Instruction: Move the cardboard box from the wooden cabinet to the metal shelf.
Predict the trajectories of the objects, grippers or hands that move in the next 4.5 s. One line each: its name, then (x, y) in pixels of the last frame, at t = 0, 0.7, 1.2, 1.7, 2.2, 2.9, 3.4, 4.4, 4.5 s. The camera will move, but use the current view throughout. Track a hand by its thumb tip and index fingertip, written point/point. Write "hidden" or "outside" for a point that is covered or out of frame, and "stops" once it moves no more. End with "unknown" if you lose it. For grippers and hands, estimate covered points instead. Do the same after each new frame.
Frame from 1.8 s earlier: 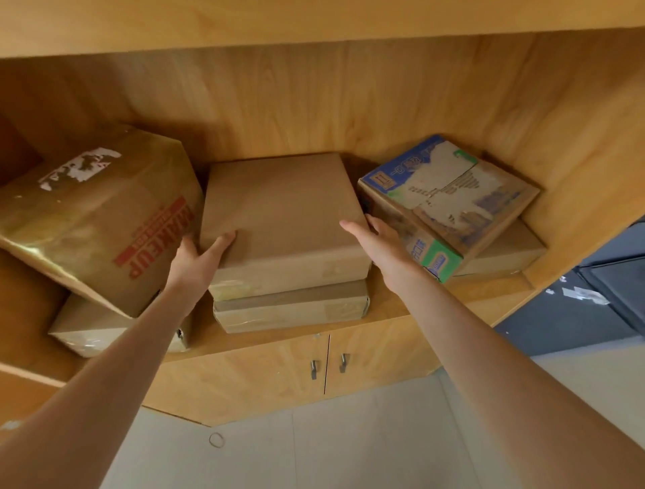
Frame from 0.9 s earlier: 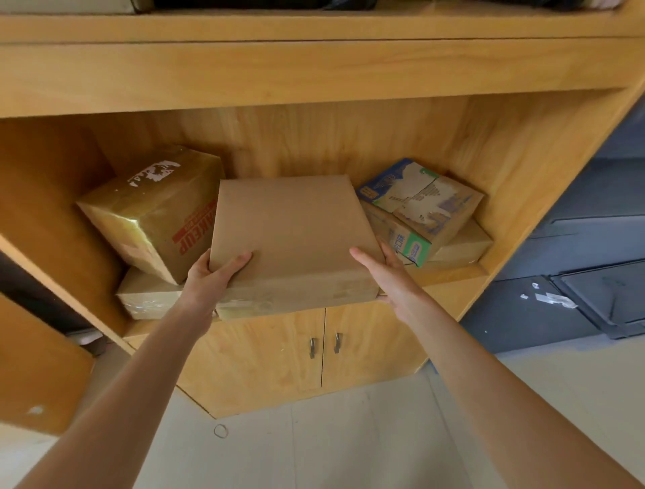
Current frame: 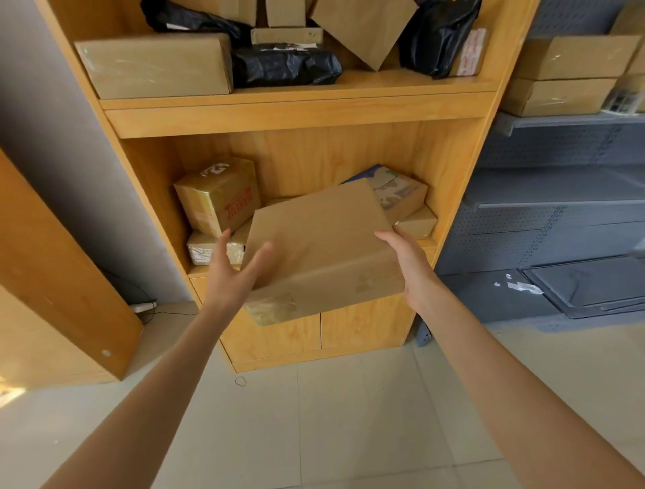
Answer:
cardboard box with yellow taped corners: (322, 252) (313, 219) (320, 217) (311, 213) (316, 223) (323, 210) (316, 225) outside outside
left hand: (273, 245)/(231, 227) (331, 275)/(282, 204) (295, 236)/(269, 242) (313, 271)/(289, 256) (245, 225)/(259, 231) (289, 242)/(270, 234) (245, 249)/(255, 245) outside outside
right hand: (374, 230)/(380, 222) (395, 184)/(407, 191) (348, 252)/(352, 267) (346, 251)/(368, 261) (390, 237)/(380, 237) (342, 240)/(360, 250) (380, 245)/(391, 231) outside outside

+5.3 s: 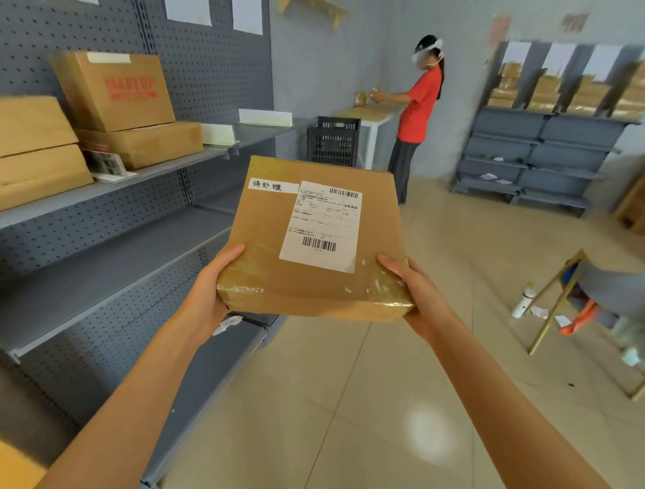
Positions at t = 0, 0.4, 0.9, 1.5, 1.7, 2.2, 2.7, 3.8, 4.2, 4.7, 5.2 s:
cardboard box with yellow taped corners: (315, 239) (350, 192) (364, 142) (349, 113) (346, 107) (330, 105) (305, 105) (293, 106) (296, 106) (296, 106) hidden
left hand: (244, 243)/(255, 240) (301, 189)/(308, 193) (333, 142)/(335, 143) (326, 110)/(321, 110) (326, 104)/(320, 105) (315, 105)/(311, 104) (297, 104)/(296, 103) (284, 102)/(275, 102) (310, 116)/(304, 114) (321, 140)/(315, 139) (340, 175)/(335, 175)
right hand: (377, 258)/(377, 249) (392, 204)/(391, 203) (395, 147)/(392, 148) (374, 122)/(370, 121) (370, 114)/(367, 115) (350, 109)/(347, 107) (318, 104)/(312, 103) (303, 99)/(300, 99) (317, 116)/(313, 110) (320, 135)/(315, 131) (326, 164)/(315, 162)

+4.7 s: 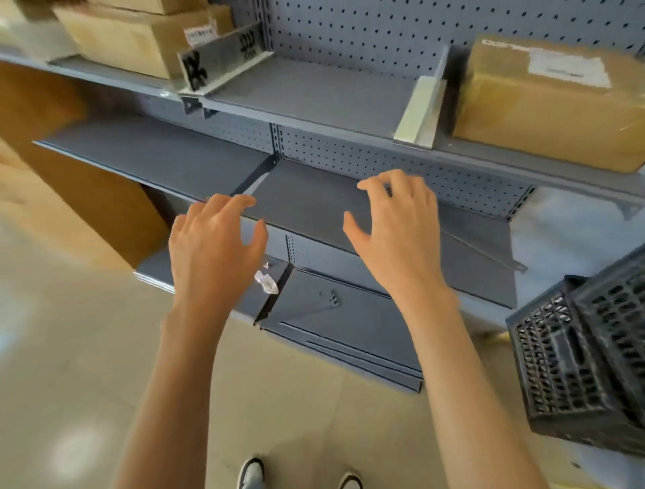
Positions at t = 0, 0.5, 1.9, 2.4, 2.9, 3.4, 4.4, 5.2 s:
left hand: (256, 219)/(248, 201) outside outside outside outside outside outside outside
right hand: (349, 214)/(367, 192) outside outside outside outside outside outside outside

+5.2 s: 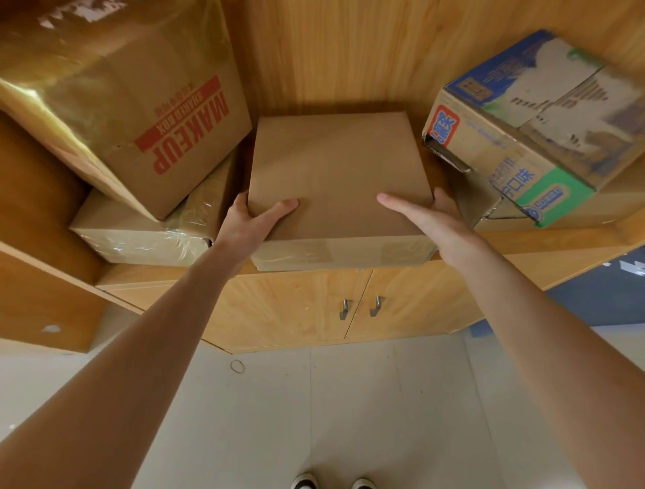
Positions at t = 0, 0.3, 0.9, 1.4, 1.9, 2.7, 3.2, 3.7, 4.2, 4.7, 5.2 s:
plain flat cardboard box with label: (340, 190) (346, 225) (338, 412) hidden hidden hidden hidden hidden hidden hidden hidden
left hand: (293, 197)/(264, 191) (293, 242)/(257, 227) outside/(95, 409) unknown
right hand: (383, 192)/(413, 185) (395, 236)/(422, 218) outside/(541, 401) unknown

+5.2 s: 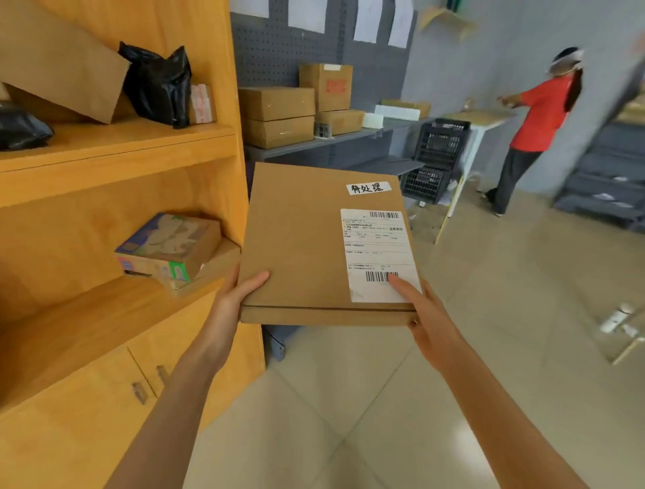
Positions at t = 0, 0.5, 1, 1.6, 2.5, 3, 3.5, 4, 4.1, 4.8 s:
plain flat cardboard box with label: (328, 245) (451, 208) (486, 181) (500, 151) (468, 124) (454, 109) (421, 101) (407, 98) (406, 99) (399, 103)
left hand: (269, 275)/(263, 255) (445, 208)/(407, 184) (479, 174)/(454, 159) (491, 139)/(475, 130) (476, 115)/(460, 106) (463, 101)/(447, 94) (445, 94)/(430, 88) (436, 86)/(424, 83) (434, 85)/(424, 83) (422, 86)/(416, 85)
right hand: (388, 280)/(392, 265) (515, 228)/(513, 224) (536, 192)/(535, 193) (532, 156)/(533, 157) (500, 122)/(499, 123) (482, 105)/(481, 106) (457, 94)/(451, 95) (441, 88)/(438, 87) (439, 87)/(436, 86) (432, 86)/(428, 87)

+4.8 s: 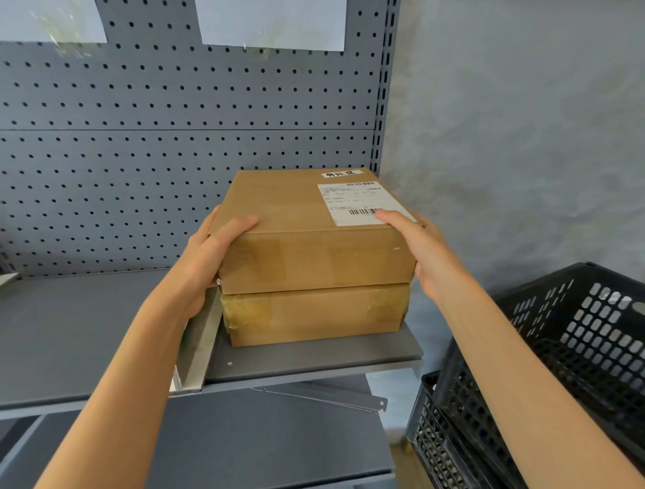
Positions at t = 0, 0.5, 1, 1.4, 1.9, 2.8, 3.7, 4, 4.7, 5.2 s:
left hand: (251, 212)/(244, 203) (251, 208)/(238, 210) (251, 265)/(212, 222) (130, 419)/(97, 391) unknown
right hand: (374, 211)/(379, 207) (375, 205)/(383, 207) (359, 251)/(386, 204) (264, 367)/(280, 318) outside unknown

